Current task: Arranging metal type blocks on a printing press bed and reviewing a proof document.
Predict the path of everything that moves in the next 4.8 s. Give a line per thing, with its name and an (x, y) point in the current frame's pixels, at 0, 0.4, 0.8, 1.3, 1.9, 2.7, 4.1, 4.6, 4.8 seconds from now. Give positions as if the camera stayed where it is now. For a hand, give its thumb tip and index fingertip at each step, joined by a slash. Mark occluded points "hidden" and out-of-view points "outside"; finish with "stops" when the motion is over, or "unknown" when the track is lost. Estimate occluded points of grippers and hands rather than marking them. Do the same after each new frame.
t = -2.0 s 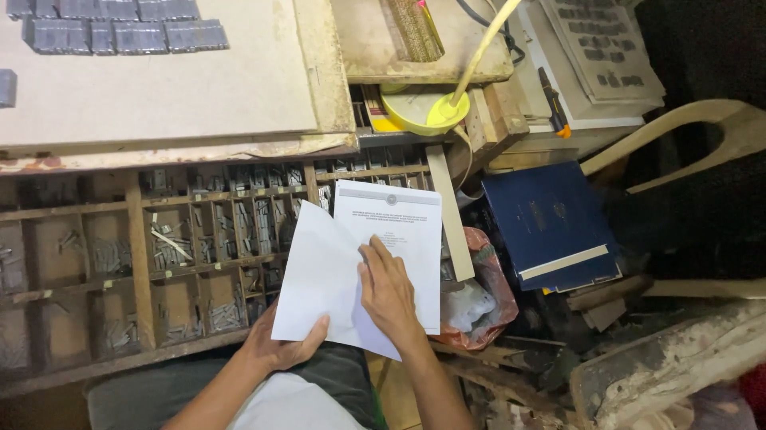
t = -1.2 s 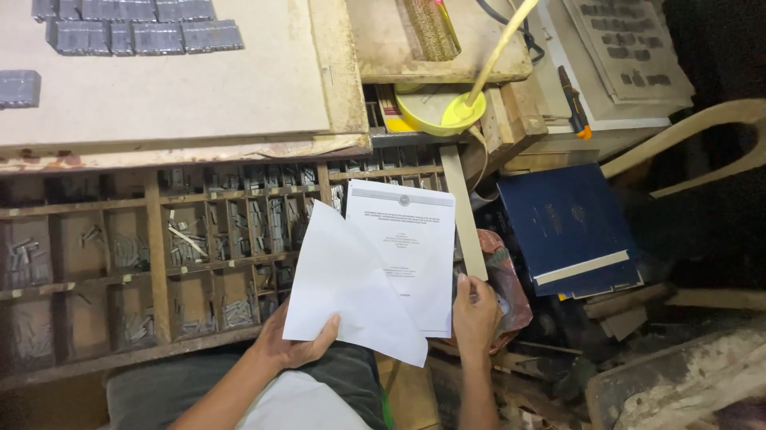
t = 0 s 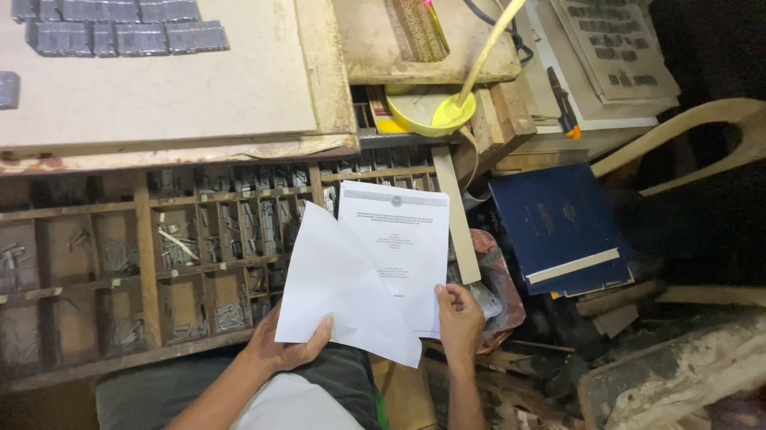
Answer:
left hand: (328, 325)/(336, 295) (329, 325)/(329, 298) (329, 325)/(330, 299) (330, 324)/(331, 297) (330, 324)/(331, 297) (330, 325)/(331, 296) (348, 358)/(345, 314) (244, 313)/(250, 285) (74, 307)/(46, 275)
right hand: (441, 288)/(440, 291) (441, 290)/(441, 287) (436, 287)/(440, 284) (436, 286)/(439, 284) (436, 286)/(439, 283) (436, 286)/(438, 282) (442, 312)/(446, 304) unknown

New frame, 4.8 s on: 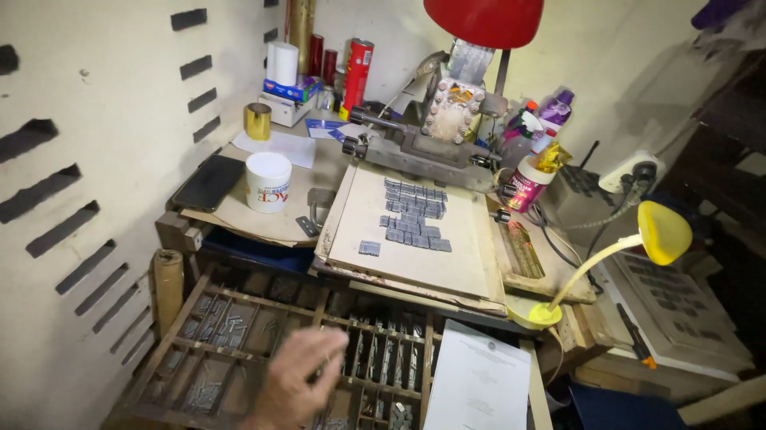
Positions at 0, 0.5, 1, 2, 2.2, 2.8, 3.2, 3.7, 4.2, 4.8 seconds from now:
stack of white printed proof sheets: (485, 409) (482, 381) (482, 381) (476, 394) stops
left hand: (340, 363)/(347, 338) (360, 229)/(376, 227) (366, 233)/(383, 226) outside/(444, 413) outside/(445, 419) outside/(437, 427) outside/(438, 428) outside/(438, 427) outside/(436, 429) (439, 404)/(412, 417)

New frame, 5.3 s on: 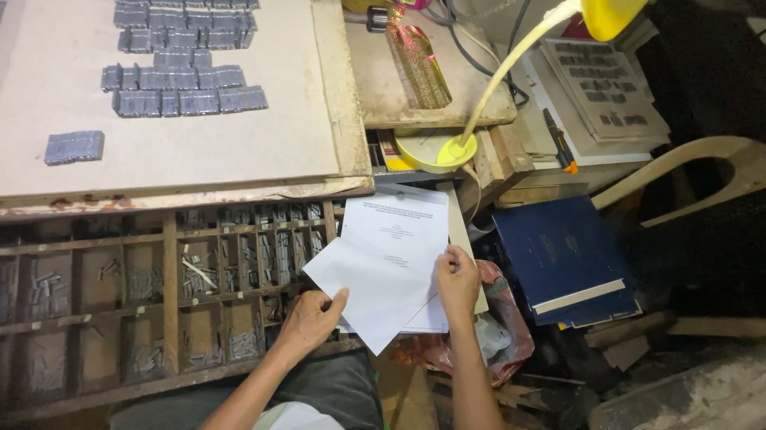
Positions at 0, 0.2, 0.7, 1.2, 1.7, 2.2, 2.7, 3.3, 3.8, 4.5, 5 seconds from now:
right hand: (445, 258)/(446, 249) (441, 254)/(447, 246) (442, 253)/(442, 251) (443, 253)/(441, 253) (442, 253)/(442, 253) (442, 253)/(443, 252) (441, 254)/(442, 252) (441, 255)/(441, 252) (433, 279)/(431, 273) (439, 247)/(441, 254) (438, 248)/(442, 253)

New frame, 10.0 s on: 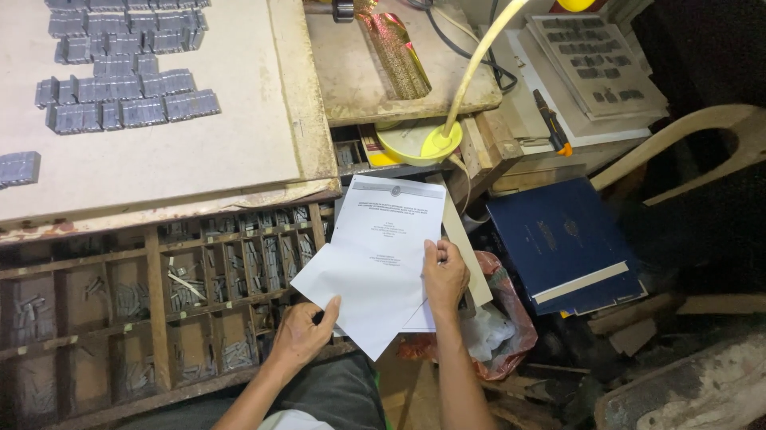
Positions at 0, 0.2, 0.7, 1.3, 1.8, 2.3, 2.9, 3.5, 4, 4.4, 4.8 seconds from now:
long beige cardboard strip: (461, 240) (461, 240) (461, 240) (461, 240) (461, 240) (461, 240) (456, 232) (488, 271) (388, 268) (381, 266) (378, 261)
left hand: (339, 300)/(309, 330) (339, 300)/(308, 328) (328, 295)/(304, 328) (333, 302)/(348, 293) (342, 303)/(345, 290) (357, 286)/(342, 247) (359, 286)/(342, 240) (353, 284)/(336, 236) (349, 293)/(332, 249) (346, 301)/(335, 267) (337, 304)/(330, 293)
right hand: (429, 245)/(434, 248) (430, 245)/(435, 248) (428, 305)/(427, 267) (426, 258)/(431, 279) (424, 257)/(430, 277) (425, 260)/(427, 264) (455, 276)/(463, 263) (525, 326)/(515, 302) (433, 292)/(438, 273) (417, 299)/(409, 282) (417, 294)/(403, 278)

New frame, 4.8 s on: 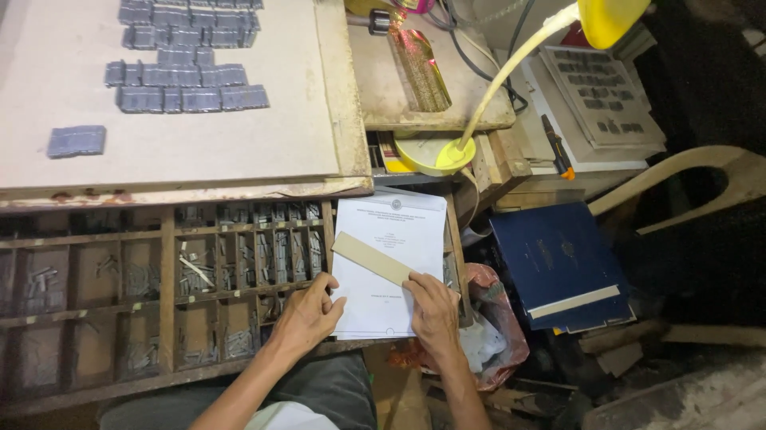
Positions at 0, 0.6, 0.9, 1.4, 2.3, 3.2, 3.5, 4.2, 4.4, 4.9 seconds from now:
long beige cardboard strip: (383, 265) (377, 280) stops
left hand: (342, 303)/(336, 292) (205, 323)/(210, 323) (182, 322)/(187, 328) (165, 317)/(170, 324) (167, 315)/(171, 322) outside/(15, 46) (10, 102)/(60, 65) (35, 96)/(73, 62) (47, 103)/(87, 70) (85, 118)/(92, 80)
right hand: (419, 300)/(407, 284) (378, 210)/(380, 187) (282, 131)/(286, 93) (256, 101)/(250, 74) (254, 102)/(252, 72) (262, 112)/(234, 55) (268, 107)/(236, 54) (269, 96)/(231, 48) (268, 96)/(233, 50) (263, 123)/(234, 85)

